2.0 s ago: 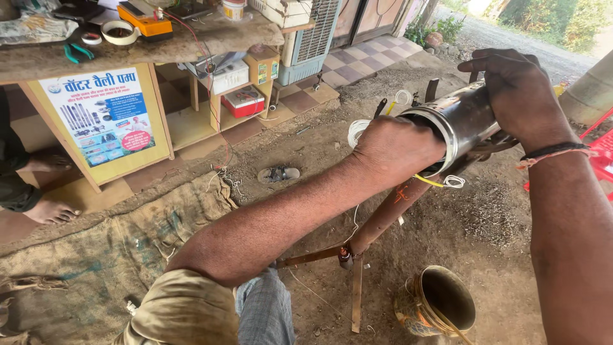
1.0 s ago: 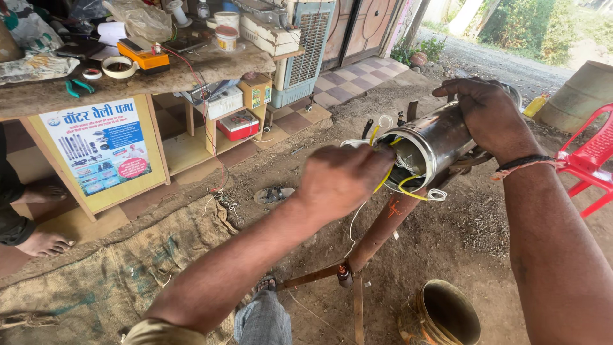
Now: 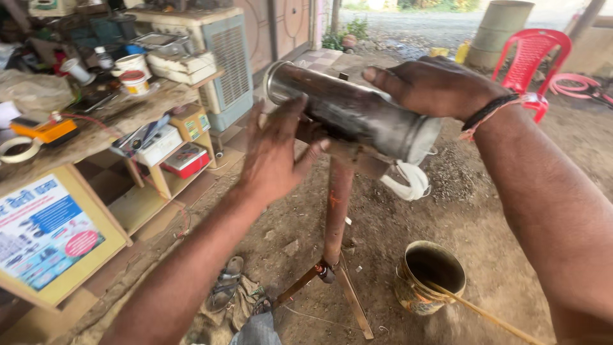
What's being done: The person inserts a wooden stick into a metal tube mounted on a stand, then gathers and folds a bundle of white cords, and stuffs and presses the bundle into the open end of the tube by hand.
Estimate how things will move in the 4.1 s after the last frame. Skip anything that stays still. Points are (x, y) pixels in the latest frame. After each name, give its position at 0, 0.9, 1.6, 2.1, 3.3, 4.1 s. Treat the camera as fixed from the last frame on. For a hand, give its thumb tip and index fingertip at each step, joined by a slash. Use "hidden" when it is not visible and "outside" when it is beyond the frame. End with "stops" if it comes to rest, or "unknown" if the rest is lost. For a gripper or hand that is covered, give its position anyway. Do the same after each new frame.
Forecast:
steel cylindrical motor tube: (350, 110) (368, 104) (362, 102) stops
left hand: (327, 145)/(298, 94) (349, 160)/(352, 111) (348, 162)/(348, 110) (348, 160)/(346, 108) (347, 160)/(336, 116) (394, 232)/(385, 199)
right hand: (369, 74)/(389, 101) (399, 147)/(404, 119) (362, 180)/(360, 145) (364, 174)/(358, 145) (438, 198)/(437, 180) (433, 221)/(431, 208)

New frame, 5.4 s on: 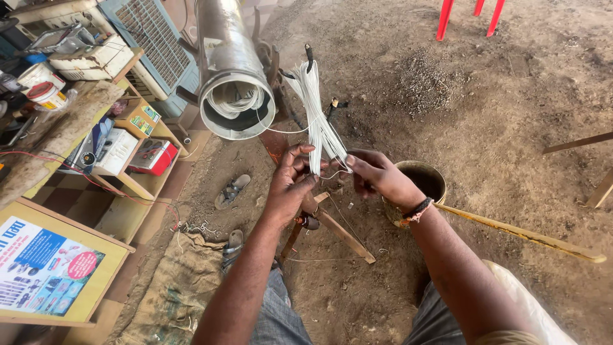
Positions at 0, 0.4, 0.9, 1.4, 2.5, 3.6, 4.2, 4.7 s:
coil of white wire: (329, 134) (327, 104) (338, 59) (360, 94) (475, 177) (477, 194) (448, 161) (463, 180)
coil of white wire: (312, 129) (313, 122) (310, 114) (308, 112) (313, 121) (322, 123) stops
left hand: (317, 179)/(312, 149) (320, 174)/(314, 148) (321, 173)/(322, 159) (321, 173)/(322, 157) (324, 183)/(306, 158) (321, 168)/(332, 154) (331, 174)/(333, 167) (333, 163)/(330, 159)
right hand: (350, 164)/(337, 164) (339, 128)/(332, 129) (347, 119)/(341, 123) (357, 132)/(350, 135) (370, 184)/(368, 185) (360, 206)/(356, 203) (340, 203)/(336, 192) (343, 209)/(338, 197)

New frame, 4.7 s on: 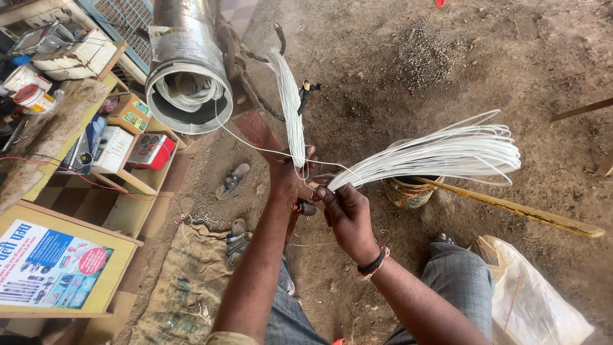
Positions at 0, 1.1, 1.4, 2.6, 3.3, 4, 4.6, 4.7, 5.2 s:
coil of white wire: (441, 155) (449, 167) (450, 176) (426, 208) (326, 232) (322, 260) (324, 264) stops
left hand: (313, 147)/(311, 143) (312, 161)/(312, 163) (295, 168)/(306, 175) (292, 193)/(293, 186) (296, 210)/(294, 201) (266, 230)/(268, 217) (264, 234)/(267, 224) (264, 234)/(267, 225) (266, 232)/(268, 219)
right hand: (322, 193)/(317, 181) (326, 199)/(322, 189) (325, 201)/(321, 190) (327, 204)/(319, 199) (336, 232)/(322, 225) (308, 136)/(304, 135) (292, 142)/(295, 142) (295, 138)/(297, 141) (315, 130)/(313, 133)

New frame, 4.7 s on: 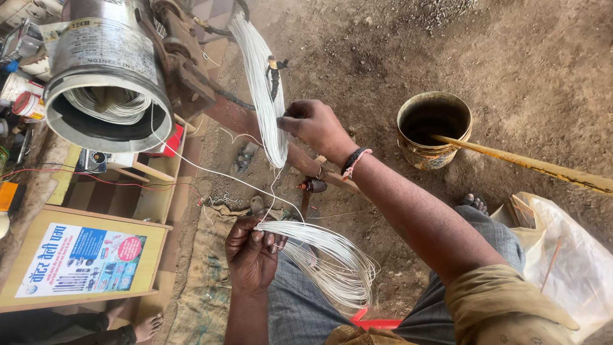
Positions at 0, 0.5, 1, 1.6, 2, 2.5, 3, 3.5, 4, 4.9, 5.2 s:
coil of white wire: (326, 261) (329, 257) (326, 246) (328, 204) (314, 225) (303, 255) (234, 323) (222, 326) (281, 261) (277, 308) (254, 299)
left hand: (255, 236)/(258, 225) (258, 233)/(259, 217) (264, 223)/(265, 208) (288, 180)/(292, 169) (274, 201)/(276, 191) (257, 225)/(259, 213) (154, 304)/(156, 285) (141, 310)/(136, 292) (268, 256)/(246, 218) (256, 330)/(246, 292) (178, 297)/(208, 307)
right hand: (280, 121)/(284, 123) (297, 111)/(297, 113) (282, 62)/(280, 66) outside (401, 47)/(399, 54) (338, 165)/(336, 149) (290, 157)/(285, 142) (315, 175)/(301, 137) (296, 287)/(293, 238) (305, 279)/(292, 269) (303, 262)/(289, 214)

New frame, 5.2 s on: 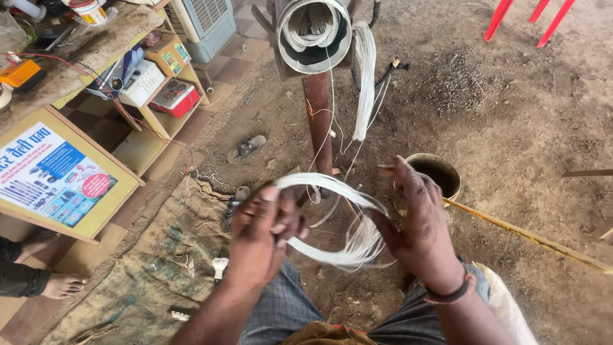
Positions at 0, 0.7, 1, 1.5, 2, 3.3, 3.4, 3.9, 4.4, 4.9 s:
coil of white wire: (335, 220) (334, 208) (333, 218) (344, 230) (336, 222) (291, 173) (290, 192) (326, 223) (381, 229) (422, 265)
left hand: (271, 196)/(288, 216) (206, 205)/(224, 220) (275, 191)/(291, 204) (298, 196)/(295, 219) (307, 180)/(318, 210) (238, 272)/(281, 274) (263, 272)/(297, 274) (352, 219)/(359, 203) (403, 266)/(406, 225) (419, 254)/(422, 244)
right hand: (370, 212)/(398, 161) (360, 184)/(352, 164) (416, 177)/(413, 144) (389, 218)/(361, 183) (361, 199)/(352, 182) (336, 162)/(321, 144) (325, 186)/(316, 156) (354, 231)/(368, 205) (413, 216)/(414, 203) (474, 220)/(454, 200)

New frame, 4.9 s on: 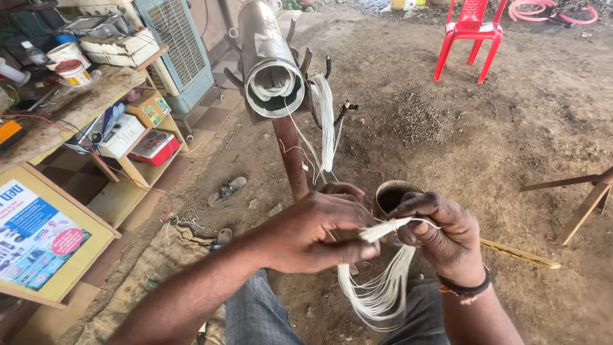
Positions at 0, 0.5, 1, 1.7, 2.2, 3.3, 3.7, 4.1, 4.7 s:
coil of white wire: (378, 268) (336, 259) (342, 245) (340, 224) (347, 249) (358, 249) (348, 247) (348, 252) (327, 255)
left hand: (368, 254)/(374, 248) (316, 194)/(322, 219) (324, 175)/(328, 202) (293, 193)/(309, 198) (329, 196)/(336, 216) (325, 218)/(332, 197) (321, 198)/(320, 190) (332, 204)/(328, 188) (327, 197)/(329, 218)
right hand: (418, 226)/(400, 211) (390, 204)/(361, 196) (360, 196)/(371, 164) (333, 284)/(342, 277) (350, 199)/(344, 177) (379, 201)/(369, 189) (365, 200)/(354, 186) (358, 202)/(348, 189) (356, 200)/(344, 206)

